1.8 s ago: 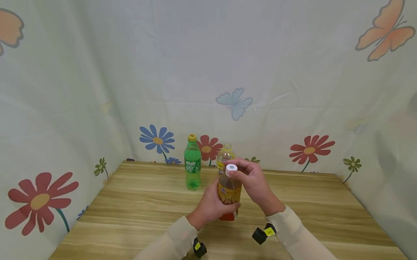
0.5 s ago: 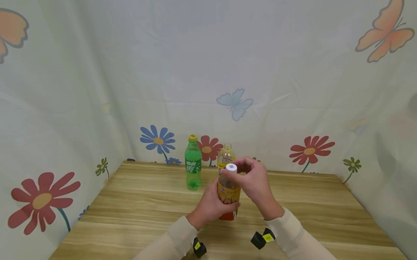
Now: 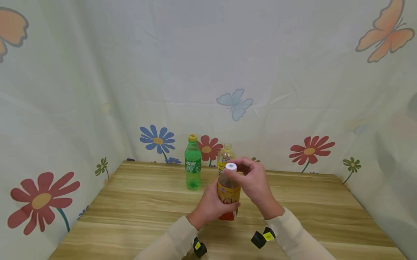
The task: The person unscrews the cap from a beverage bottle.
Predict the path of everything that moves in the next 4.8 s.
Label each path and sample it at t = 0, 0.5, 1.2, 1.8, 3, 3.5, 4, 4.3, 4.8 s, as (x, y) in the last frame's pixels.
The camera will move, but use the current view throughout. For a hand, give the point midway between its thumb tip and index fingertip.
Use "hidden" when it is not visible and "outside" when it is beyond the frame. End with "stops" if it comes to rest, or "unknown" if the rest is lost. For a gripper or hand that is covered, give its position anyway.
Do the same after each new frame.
amber tea bottle with orange label: (229, 194) (228, 194) (228, 193) (228, 194) (228, 194) (230, 194) (235, 191) (238, 187) (244, 183)
white bottle cap: (231, 167) (230, 167) (230, 167) (230, 168) (230, 167) (234, 166) (250, 165) (258, 169) (268, 180)
left hand: (239, 187) (238, 187) (238, 187) (238, 187) (238, 188) (240, 188) (244, 184) (246, 181) (250, 176)
right hand: (229, 166) (228, 165) (232, 166) (230, 169) (229, 166) (235, 165) (250, 164) (258, 167) (268, 178)

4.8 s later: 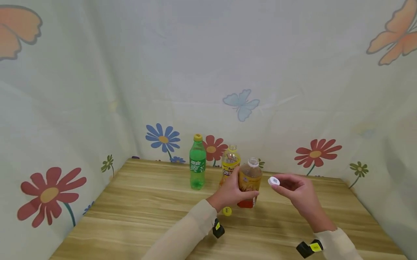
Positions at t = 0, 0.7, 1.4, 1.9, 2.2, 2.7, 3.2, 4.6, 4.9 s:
amber tea bottle with orange label: (250, 183) (258, 178) (262, 175) stops
white bottle cap: (274, 181) (275, 198) (266, 208) (264, 213) stops
left hand: (255, 177) (263, 174) stops
right hand: (274, 179) (273, 197) (266, 206) (264, 212) (264, 214) stops

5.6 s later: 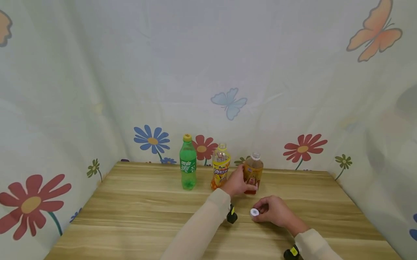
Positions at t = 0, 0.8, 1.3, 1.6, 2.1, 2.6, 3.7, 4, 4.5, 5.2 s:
left hand: (253, 173) (247, 178) (245, 182) (244, 187) (228, 184) (206, 178) (191, 160) (192, 158) stops
right hand: (254, 212) (256, 199) (257, 190) (254, 187) (246, 184) (228, 177) (201, 155) (196, 145) (191, 135) (188, 135)

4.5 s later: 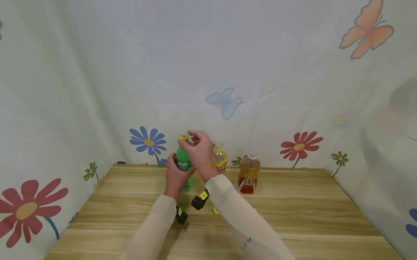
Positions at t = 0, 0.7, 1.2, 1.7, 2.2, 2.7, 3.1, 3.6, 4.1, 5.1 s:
green Sprite bottle with yellow cap: (184, 163) (184, 163) (184, 163) (184, 163) (184, 163) (185, 164) (183, 163) (186, 165) (198, 174) (220, 193)
left hand: (191, 158) (192, 160) (193, 161) (193, 161) (193, 161) (193, 161) (192, 160) (195, 162) (208, 171) (230, 189)
right hand: (187, 136) (184, 136) (184, 137) (183, 138) (184, 138) (184, 138) (182, 136) (182, 136) (195, 144) (219, 160)

